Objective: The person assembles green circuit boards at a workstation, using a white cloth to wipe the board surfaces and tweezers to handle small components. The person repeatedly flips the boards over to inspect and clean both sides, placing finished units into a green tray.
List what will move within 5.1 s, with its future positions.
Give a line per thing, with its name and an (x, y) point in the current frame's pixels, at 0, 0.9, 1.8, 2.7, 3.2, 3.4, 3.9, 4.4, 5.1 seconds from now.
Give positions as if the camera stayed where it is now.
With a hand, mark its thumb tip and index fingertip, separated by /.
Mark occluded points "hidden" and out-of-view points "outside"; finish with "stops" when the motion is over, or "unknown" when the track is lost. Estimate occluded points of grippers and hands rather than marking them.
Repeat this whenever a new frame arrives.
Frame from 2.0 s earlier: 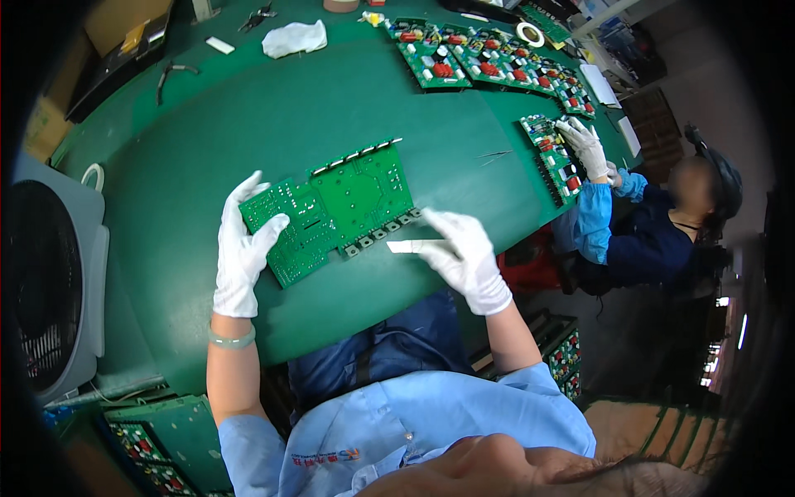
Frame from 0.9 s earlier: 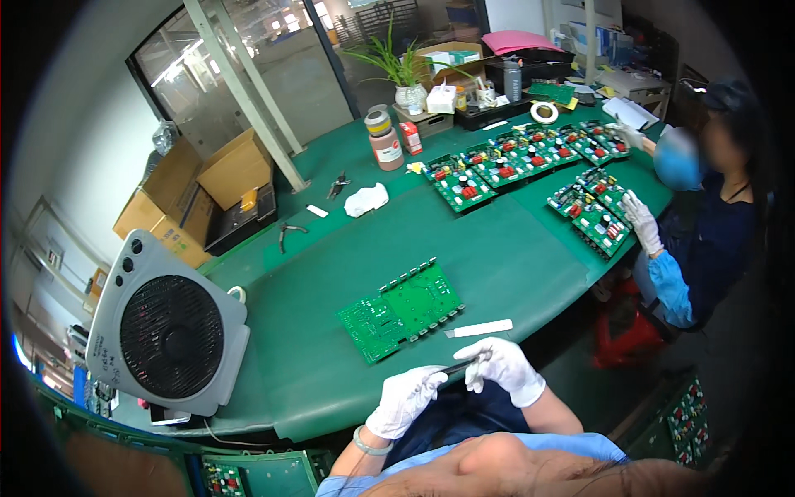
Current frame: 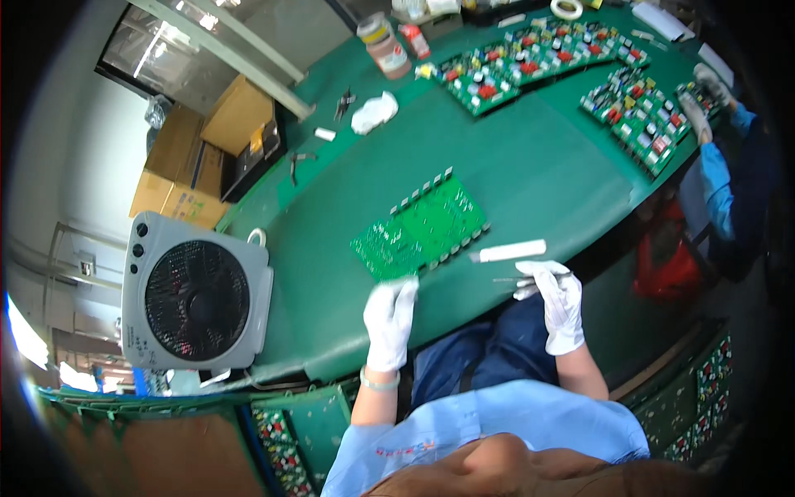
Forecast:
green circuit board: (419, 230) (437, 239) (426, 235) stops
metal tweezers: (522, 280) (475, 282) (454, 265) (450, 276) (452, 276) (452, 275) (452, 271) (445, 269) (457, 239)
left hand: (416, 294)/(410, 283) (425, 272)/(416, 272) (414, 258)/(412, 262) (418, 256)/(414, 254) stops
right hand: (538, 269)/(523, 265) (467, 288)/(472, 267) (437, 267)/(438, 251) (430, 275)/(431, 257) (436, 270)/(432, 253) (437, 269)/(431, 252) (437, 268)/(434, 253) (434, 262)/(429, 251) (451, 237)/(446, 228)

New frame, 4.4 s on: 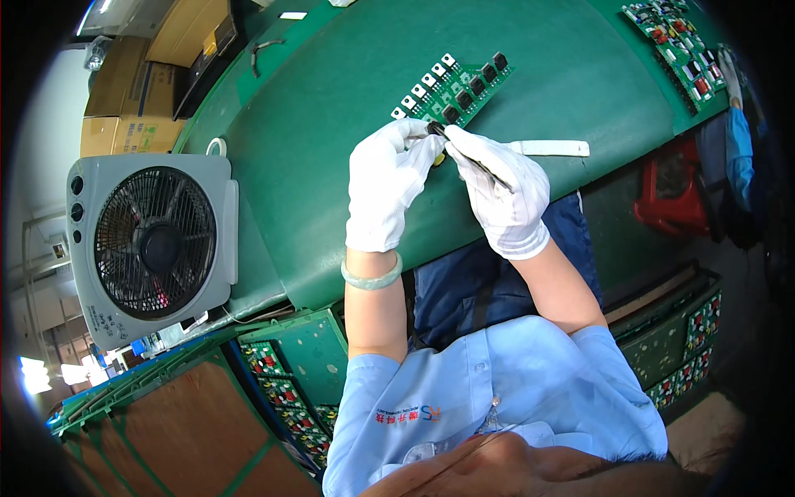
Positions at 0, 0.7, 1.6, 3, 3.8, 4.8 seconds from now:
metal tweezers: (477, 163) (487, 124) (480, 148) (483, 118) (482, 147) (483, 141)
right hand: (464, 152)/(460, 136) (483, 121)/(472, 109) (465, 150)/(463, 126) (477, 118)/(471, 102) (466, 149)/(462, 126) (462, 141)/(460, 124)

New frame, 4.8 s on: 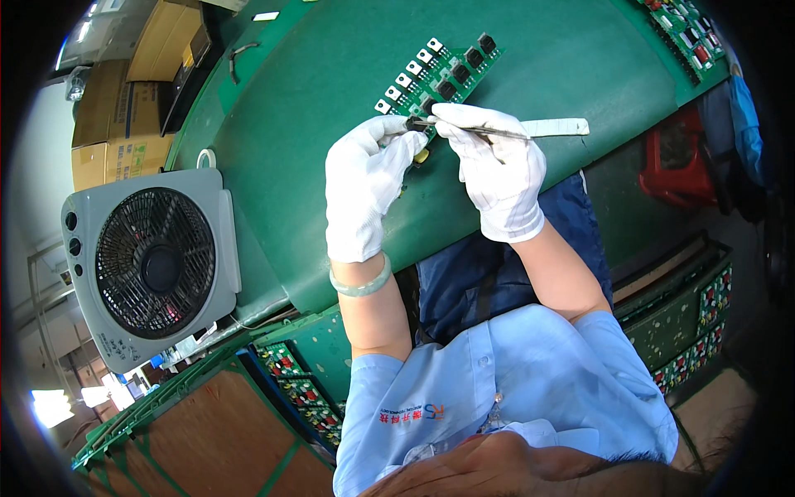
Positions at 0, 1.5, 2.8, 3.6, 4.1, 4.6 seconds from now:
green circuit board: (424, 99) (448, 123) (439, 117) (423, 108) stops
metal tweezers: (472, 129) (673, 225) (584, 180) (492, 152) (473, 146) (472, 147)
left hand: (418, 137)/(411, 127) (632, 209)/(650, 193) (459, 183)/(437, 149) (414, 147)/(404, 149) stops
right hand: (449, 131)/(445, 113) (658, 223)/(671, 205) (571, 183)/(575, 156) (467, 153)/(461, 125) (453, 147)/(447, 122) (455, 147)/(449, 122)

